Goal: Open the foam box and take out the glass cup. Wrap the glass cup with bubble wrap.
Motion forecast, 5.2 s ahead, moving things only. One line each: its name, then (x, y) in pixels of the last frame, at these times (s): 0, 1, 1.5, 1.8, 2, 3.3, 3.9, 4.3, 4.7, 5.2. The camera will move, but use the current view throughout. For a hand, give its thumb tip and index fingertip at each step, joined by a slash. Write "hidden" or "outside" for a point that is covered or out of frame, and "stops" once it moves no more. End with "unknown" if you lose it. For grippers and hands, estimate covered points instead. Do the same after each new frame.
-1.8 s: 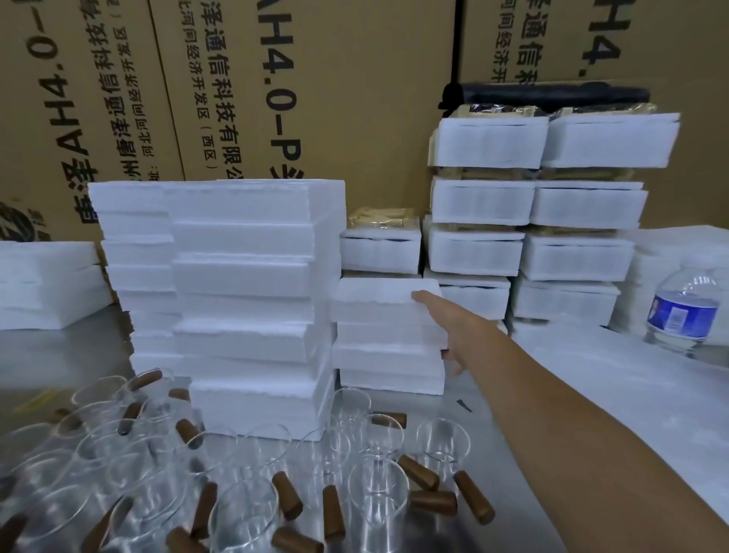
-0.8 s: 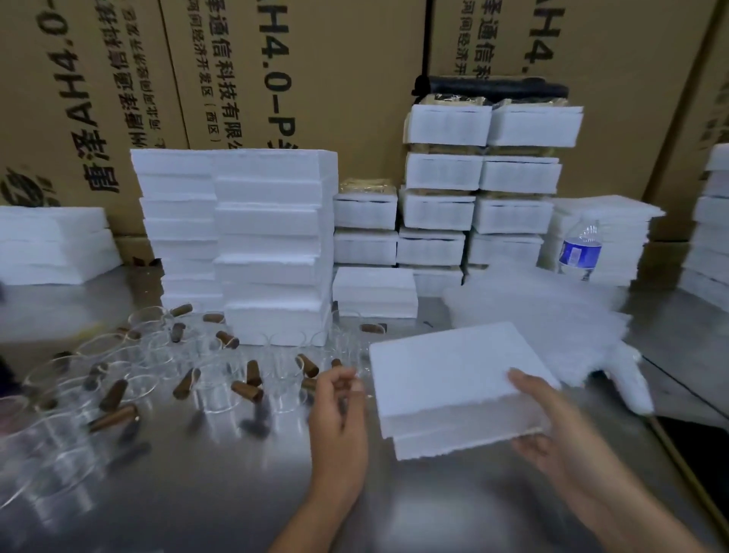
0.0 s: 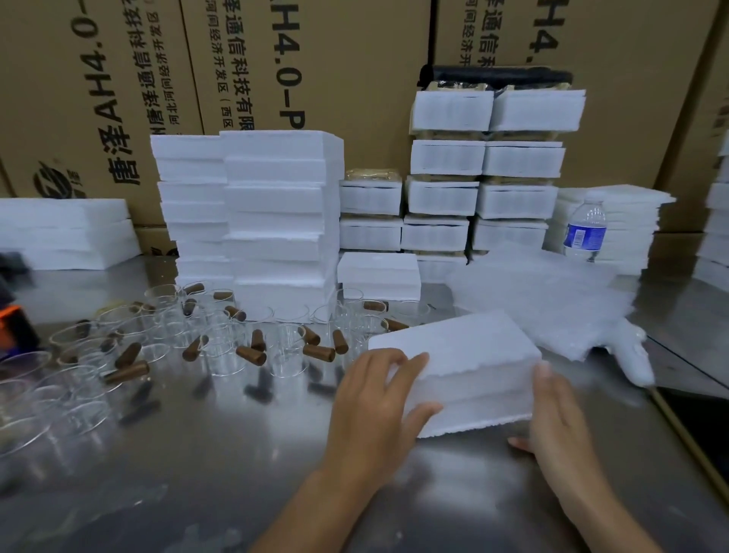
white foam box lid: (456, 356) (235, 412) (225, 404) stops
white foam box base: (469, 408) (466, 399) (449, 407) stops
glass cup with wooden handle: (377, 320) (377, 320) (377, 320) (377, 320) (412, 322) (379, 313) (316, 279) (327, 279) (304, 274) (363, 298)
bubble wrap pouch: hidden hidden hidden hidden hidden (548, 307) (426, 303) (406, 323) (378, 324) (387, 347)
left hand: (437, 393)/(417, 354) (273, 416)/(236, 416) (267, 397)/(267, 400) (270, 393)/(262, 384) (312, 369)/(314, 368) (376, 319)/(372, 295) (313, 294)/(330, 263) (320, 297)/(336, 261) (298, 294)/(317, 258) (369, 314)/(359, 279)
right hand: (539, 364)/(515, 366) (515, 384)/(542, 377) (491, 362)/(501, 349) (425, 321)/(425, 316) (426, 326)/(435, 340) (564, 280)/(572, 282) (431, 358)/(414, 360) (432, 375)/(423, 376) (363, 363)/(358, 334) (409, 329)/(430, 280)

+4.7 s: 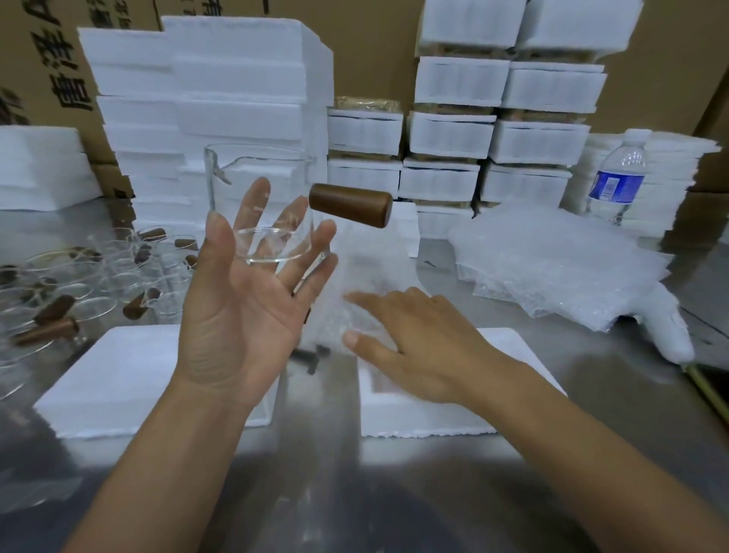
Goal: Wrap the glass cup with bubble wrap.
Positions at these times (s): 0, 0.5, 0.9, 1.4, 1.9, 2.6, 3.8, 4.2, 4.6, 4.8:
glass cup with wooden handle: (262, 205) (345, 244) (406, 269) (470, 238) (474, 227) (435, 268) hidden (413, 267) (360, 241) (369, 254)
bubble wrap pouch: (364, 279) (375, 311) (375, 311) (358, 301) (398, 285) (417, 282) (475, 289) (474, 293) (405, 219) (427, 222)
left hand: (230, 221)/(278, 180) (348, 260)/(340, 216) (428, 309)/(364, 239) (419, 332)/(410, 320) (374, 263)/(377, 272) (421, 264)/(440, 253) (394, 236)/(394, 224) (431, 283)/(407, 253) (348, 231)/(370, 232) (355, 238)/(378, 238)
right hand: (345, 330)/(341, 292) (406, 288)/(437, 224) (439, 293)/(429, 286) (490, 277)/(484, 264) (494, 269)/(482, 267) (465, 304)/(458, 312) unknown

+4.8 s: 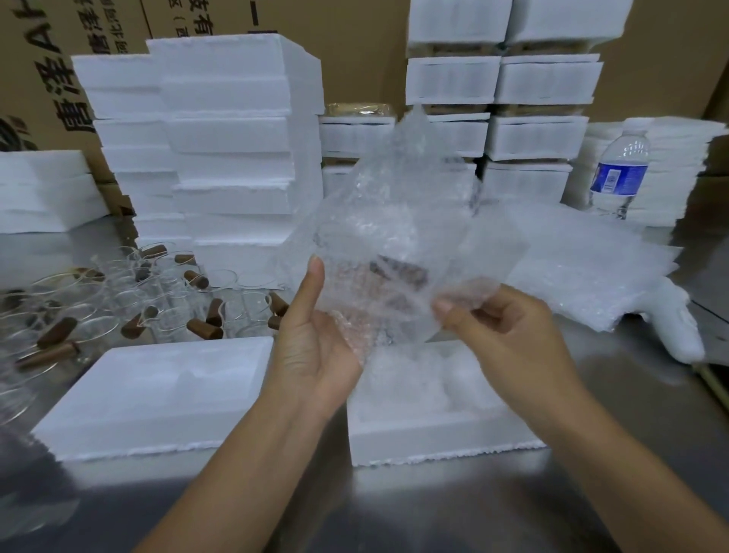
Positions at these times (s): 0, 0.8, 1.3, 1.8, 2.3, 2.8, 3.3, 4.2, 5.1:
glass cup with wooden handle: (351, 268) (383, 290) (397, 281) (402, 290) (424, 313) (427, 331) (420, 324) (416, 329) (417, 332)
bubble wrap pouch: (401, 237) (404, 223) (419, 222) (420, 233) (444, 276) (447, 303) (427, 302) (417, 319) (421, 328)
left hand: (331, 256)/(365, 248) (344, 254)/(389, 246) (386, 295)/(390, 250) (428, 325)/(393, 251) (458, 360)/(437, 289) (474, 368)/(462, 300) (464, 360)/(435, 272) (468, 365)/(425, 272) (458, 382)/(416, 270)
right hand: (431, 296)/(429, 292) (488, 270)/(446, 245) (479, 278)/(461, 272) (474, 288)/(460, 280) (485, 265)/(477, 263) (468, 287)/(476, 279) (445, 316)/(448, 352) (434, 306)/(438, 364) (435, 314)/(406, 348)

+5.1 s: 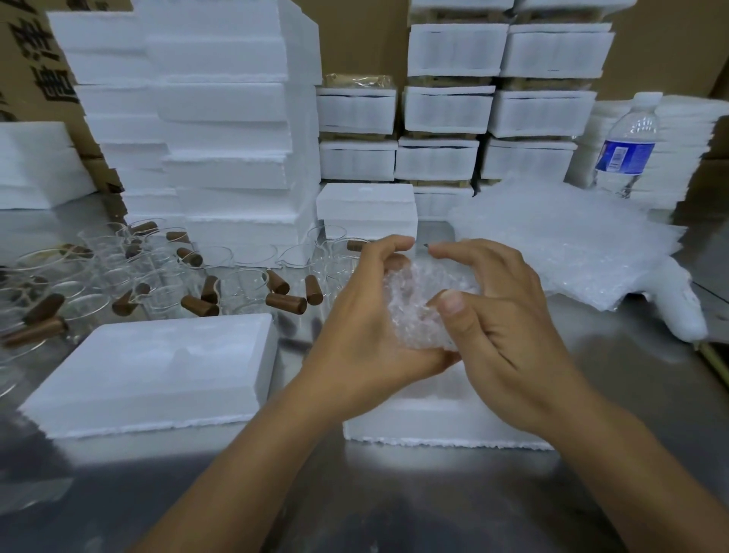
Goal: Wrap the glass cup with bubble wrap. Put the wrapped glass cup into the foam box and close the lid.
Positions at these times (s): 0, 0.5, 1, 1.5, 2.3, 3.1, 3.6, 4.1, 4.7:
white foam box lid: (154, 374) (154, 374) (154, 374) (154, 374) (154, 374) (124, 383) (449, 195) (451, 311) (451, 330)
glass cup with wooden handle: (427, 303) (402, 280) (420, 290) (406, 342) (406, 348) (406, 348) (406, 348) hidden hidden
bubble wrap pouch: (431, 300) (414, 280) (425, 290) (411, 340) (411, 345) (411, 345) (411, 345) hidden hidden
left hand: (465, 357)/(423, 242) (431, 312)/(399, 221) (379, 265)/(381, 275) (380, 292)/(370, 299) (390, 287)/(376, 298) (262, 332)/(247, 288) (326, 190)/(344, 163) (314, 295)/(343, 264) (331, 292)/(351, 282)
right hand: (446, 285)/(411, 323) (478, 249)/(464, 280) (488, 264)/(479, 279) (457, 322)/(459, 336) (488, 288)/(475, 284) (504, 308)/(496, 308) (574, 254)/(543, 260) (534, 260)/(513, 277) (517, 289)/(519, 318)

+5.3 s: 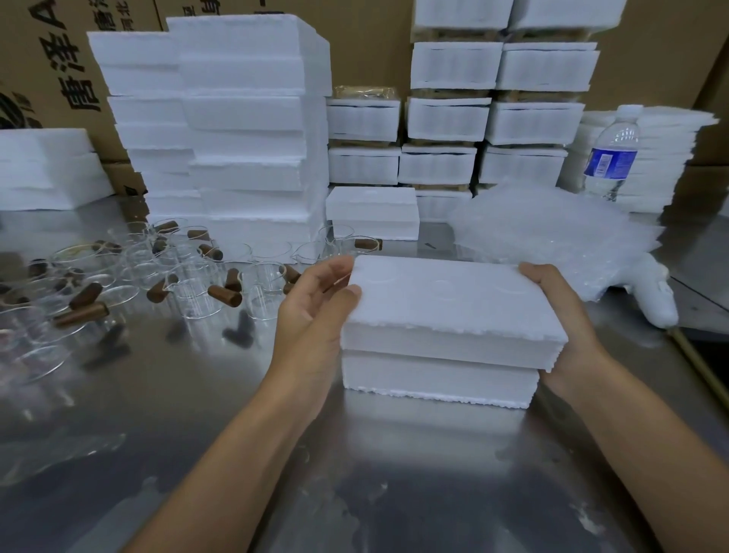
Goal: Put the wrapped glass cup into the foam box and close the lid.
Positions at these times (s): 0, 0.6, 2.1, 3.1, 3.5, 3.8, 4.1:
white foam box lid: (451, 310) (447, 312) (434, 318) (439, 300) (485, 166) (518, 144) (530, 128)
white foam box base: (440, 374) (440, 374) (430, 380) (435, 362) (462, 223) (486, 192) (502, 173)
left hand: (358, 288)/(361, 262) (358, 297)/(361, 262) (345, 293)/(356, 273) (343, 286)/(372, 290) (371, 150)/(381, 156) (391, 204)/(386, 175) (380, 232)/(382, 183)
right hand: (513, 268)/(506, 288) (512, 267)/(495, 279) (497, 282)/(475, 293) (503, 316)/(468, 304) (542, 193)/(529, 195) (555, 169)/(542, 173) (568, 156)/(555, 148)

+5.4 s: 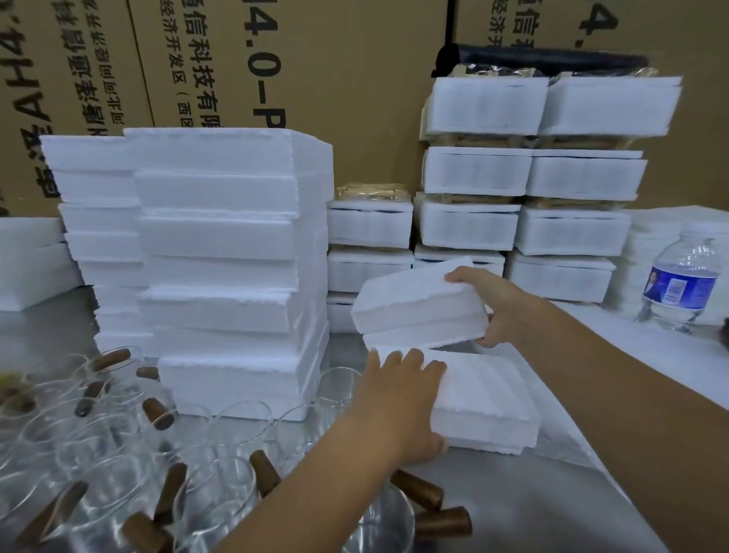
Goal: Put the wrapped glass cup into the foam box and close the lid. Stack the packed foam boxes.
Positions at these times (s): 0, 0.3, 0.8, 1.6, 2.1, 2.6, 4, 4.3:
white foam box lid: (418, 294) (404, 310) (401, 320) stops
white foam box base: (424, 331) (410, 345) (397, 353) stops
white foam box lid: (456, 391) (451, 391) (447, 393) (177, 345) (72, 426) (100, 449) (43, 519) (43, 519)
white foam box base: (473, 440) (460, 440) (453, 442) (453, 442) (448, 432) outside outside outside
left hand: (447, 431)/(442, 353) (437, 431)/(441, 356) (427, 422)/(440, 353) (228, 383)/(213, 370) (75, 426)/(3, 457) (91, 444)/outside outside outside
right hand: (438, 280)/(454, 293) (422, 297)/(431, 309) (434, 294)/(454, 272) (473, 435)/(477, 376) (482, 432)/(479, 418) outside (426, 527)/(439, 516) (453, 507)/(457, 517)

